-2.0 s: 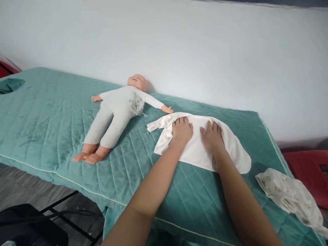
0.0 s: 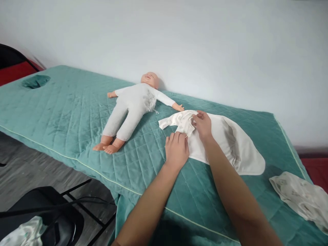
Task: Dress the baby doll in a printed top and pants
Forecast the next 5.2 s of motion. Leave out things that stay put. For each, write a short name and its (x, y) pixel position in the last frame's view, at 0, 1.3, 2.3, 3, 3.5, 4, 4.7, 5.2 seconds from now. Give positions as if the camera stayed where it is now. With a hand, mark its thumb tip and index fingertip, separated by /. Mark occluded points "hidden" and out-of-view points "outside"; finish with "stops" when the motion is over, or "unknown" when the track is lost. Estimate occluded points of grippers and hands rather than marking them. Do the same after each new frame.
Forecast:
left hand: (185, 138)/(186, 137) (195, 151)/(196, 148) (161, 127)/(159, 125) (165, 120)/(164, 116) (158, 112)/(159, 109) (161, 115)/(165, 113) (161, 118)/(164, 114) (189, 124)/(188, 118)
right hand: (194, 115)/(196, 112) (207, 124)/(208, 119) (195, 125)/(194, 117) (194, 127)/(193, 118) (193, 128)/(192, 119) (192, 123)/(193, 115) (197, 136)/(196, 128) (246, 138)/(244, 139)

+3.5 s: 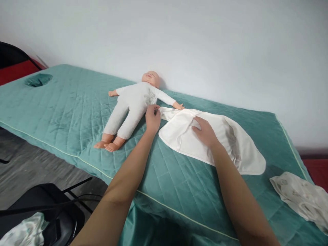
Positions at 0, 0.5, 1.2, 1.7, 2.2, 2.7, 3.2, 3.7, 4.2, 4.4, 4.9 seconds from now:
printed baby top: (210, 138) (210, 139) (211, 138) (207, 138) (209, 137) (208, 137) (204, 135) stops
left hand: (158, 111)/(160, 108) (162, 114)/(166, 112) (161, 117)/(164, 113) (189, 123)/(189, 117) (187, 121)/(187, 117) (197, 131)/(201, 128) (223, 137)/(223, 130) (215, 134)/(216, 126) (219, 133)/(218, 127) (219, 133)/(218, 128) (225, 139)/(228, 130)
right hand: (194, 127)/(193, 118) (192, 123)/(193, 114) (198, 135)/(196, 128) (246, 138)/(245, 139) (256, 137)/(249, 133) (248, 143)/(241, 138) (245, 146)/(237, 134) (241, 152)/(238, 152) (264, 139)/(274, 134) (262, 143)/(269, 138) (258, 139)/(259, 133)

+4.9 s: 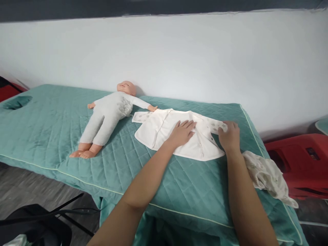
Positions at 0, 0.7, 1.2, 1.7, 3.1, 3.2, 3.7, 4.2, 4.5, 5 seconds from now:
left hand: (193, 132)/(197, 125) (197, 137)/(204, 120) (174, 124)/(174, 119) (173, 122)/(171, 113) (176, 122)/(174, 112) (176, 122)/(174, 113) (177, 122)/(175, 116) (178, 123)/(176, 117) (178, 124)/(176, 118) (176, 133)/(175, 125)
right hand: (221, 128)/(222, 123) (201, 132)/(203, 122) (207, 130)/(206, 120) (179, 133)/(184, 123) (189, 124)/(195, 114) (188, 124)/(195, 114) (186, 123)/(191, 117) (181, 125)/(185, 118) (181, 125)/(185, 119) (180, 133)/(183, 124)

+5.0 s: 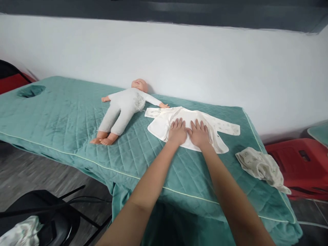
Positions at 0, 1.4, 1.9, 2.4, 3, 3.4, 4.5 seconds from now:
printed baby top: (188, 128) (188, 128) (188, 128) (188, 128) (188, 128) (178, 135) (179, 132)
baby doll: (126, 104) (126, 104) (124, 103) (182, 115) (196, 121) (195, 123) (204, 129)
left hand: (186, 129)/(184, 122) (102, 114)/(105, 111) (109, 101)/(119, 104) (168, 117)/(169, 110) (184, 120)/(181, 114) (173, 118)/(174, 117) (159, 110)/(160, 112)
right hand: (188, 129)/(192, 122) (144, 95)/(155, 87) unknown

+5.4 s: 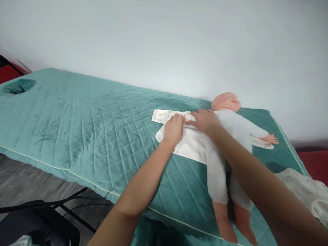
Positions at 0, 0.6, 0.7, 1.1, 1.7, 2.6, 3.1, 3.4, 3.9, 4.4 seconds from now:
printed baby top: (194, 141) (193, 141) (193, 141) (194, 140) (193, 140) (209, 136) (207, 130) (205, 135) (205, 136) (208, 134)
baby doll: (228, 139) (228, 139) (228, 139) (227, 137) (226, 137) (210, 135) (207, 134) stops
left hand: (183, 120)/(183, 122) (179, 120)/(178, 118) (179, 120)/(176, 118) (182, 124)/(176, 120) (185, 123)/(183, 123) (209, 116)/(209, 116) (224, 152)/(229, 146) (183, 154)/(187, 145) (185, 159)/(190, 158) (203, 139)/(202, 129)
right hand: (188, 120)/(192, 116) (190, 119)/(192, 113) (193, 118)/(194, 112) (250, 130)/(247, 130) (247, 130)/(246, 126) (224, 135)/(224, 122) stops

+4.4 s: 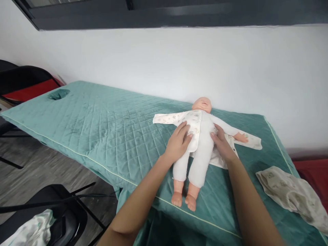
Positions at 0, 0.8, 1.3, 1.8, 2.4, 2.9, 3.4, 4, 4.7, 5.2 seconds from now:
printed baby top: (197, 132) (202, 135) (197, 131) (199, 131) (196, 132) (199, 133) (204, 133) (204, 135) (198, 133) (195, 131)
left hand: (190, 135)/(191, 127) (201, 115)/(203, 113) (237, 134)/(239, 137) (232, 129)/(236, 130) (230, 130)/(236, 130) (229, 132)/(229, 133) (231, 134)/(227, 134) (214, 119)/(213, 119) (204, 112)/(208, 112) (174, 135)/(177, 133)
right hand: (211, 133)/(212, 124) (209, 132)/(211, 123) (210, 133)/(205, 124) (212, 141)/(208, 128) (231, 135)/(236, 140) (270, 134)/(263, 135) (271, 129)/(254, 129) (217, 140)/(216, 128) (210, 142)/(207, 136) (200, 143)/(199, 132)

